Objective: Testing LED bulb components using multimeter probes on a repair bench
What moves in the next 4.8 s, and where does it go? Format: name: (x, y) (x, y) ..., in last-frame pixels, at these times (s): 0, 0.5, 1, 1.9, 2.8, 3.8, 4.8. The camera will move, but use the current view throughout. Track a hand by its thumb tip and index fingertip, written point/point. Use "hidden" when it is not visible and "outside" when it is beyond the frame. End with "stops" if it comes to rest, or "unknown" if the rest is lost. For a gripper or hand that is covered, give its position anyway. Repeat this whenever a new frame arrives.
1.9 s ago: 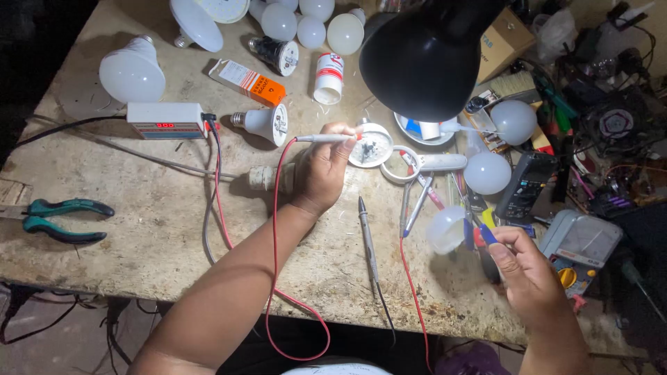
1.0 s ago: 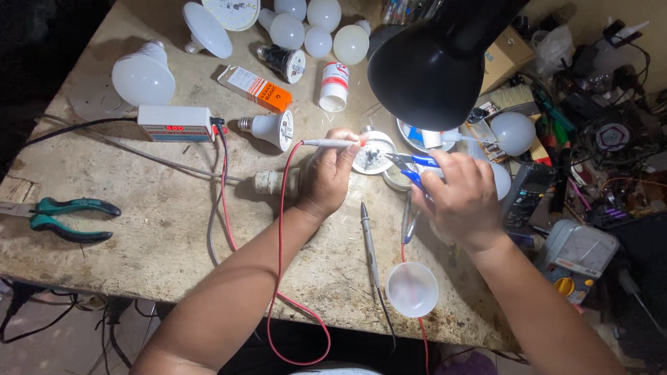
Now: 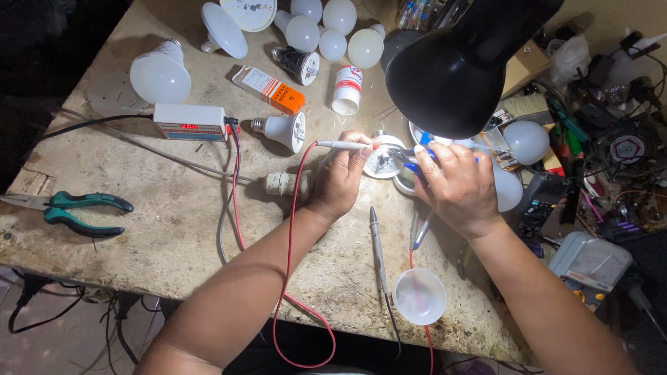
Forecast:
grey test probe with red tip and lead: (346, 145) (347, 144) (343, 142) (335, 142) (330, 144) (346, 153) (354, 156)
grey test probe with black tip and lead: (377, 248) (377, 248) (377, 248) (377, 248) (377, 248) (461, 182) (440, 187)
blue-handled flush cutters: (415, 160) (415, 162) (447, 219) (487, 229) stops
translucent bulb diffuser dome: (419, 296) (419, 296) (419, 296) (491, 180) (481, 204) stops
opened LED bulb with exposed circuit board: (385, 157) (385, 155) (386, 153) (388, 154) (380, 167) (396, 166) (396, 165)
left hand: (369, 144)/(369, 144) (369, 144)/(369, 145) (365, 142)/(366, 142) (358, 144)/(360, 145) (356, 150)/(359, 154) (376, 153)/(375, 156) (380, 157)/(378, 156)
right hand: (414, 171)/(418, 150) (417, 172)/(420, 151) (446, 238)/(452, 213) (462, 179)/(453, 160) (404, 170)/(402, 158) (439, 165)/(447, 153) (417, 177)/(420, 168)

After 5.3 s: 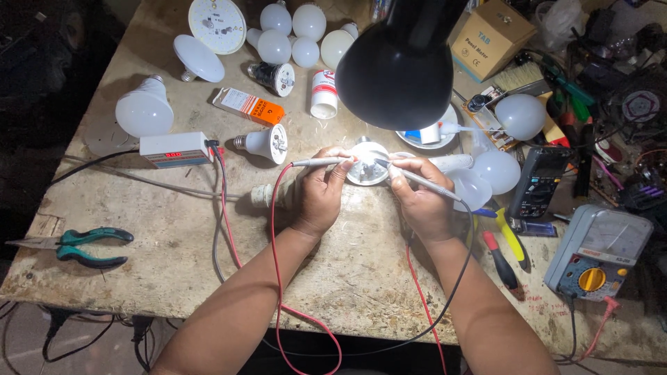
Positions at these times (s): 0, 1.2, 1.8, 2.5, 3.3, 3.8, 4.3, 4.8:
grey test probe with red tip and lead: (323, 161) (307, 157) (322, 160) (321, 159) (318, 158) stops
left hand: (350, 158)/(350, 158) (331, 152)/(333, 153) (348, 155)/(347, 155) (351, 156)/(350, 154) (341, 155)/(344, 155) stops

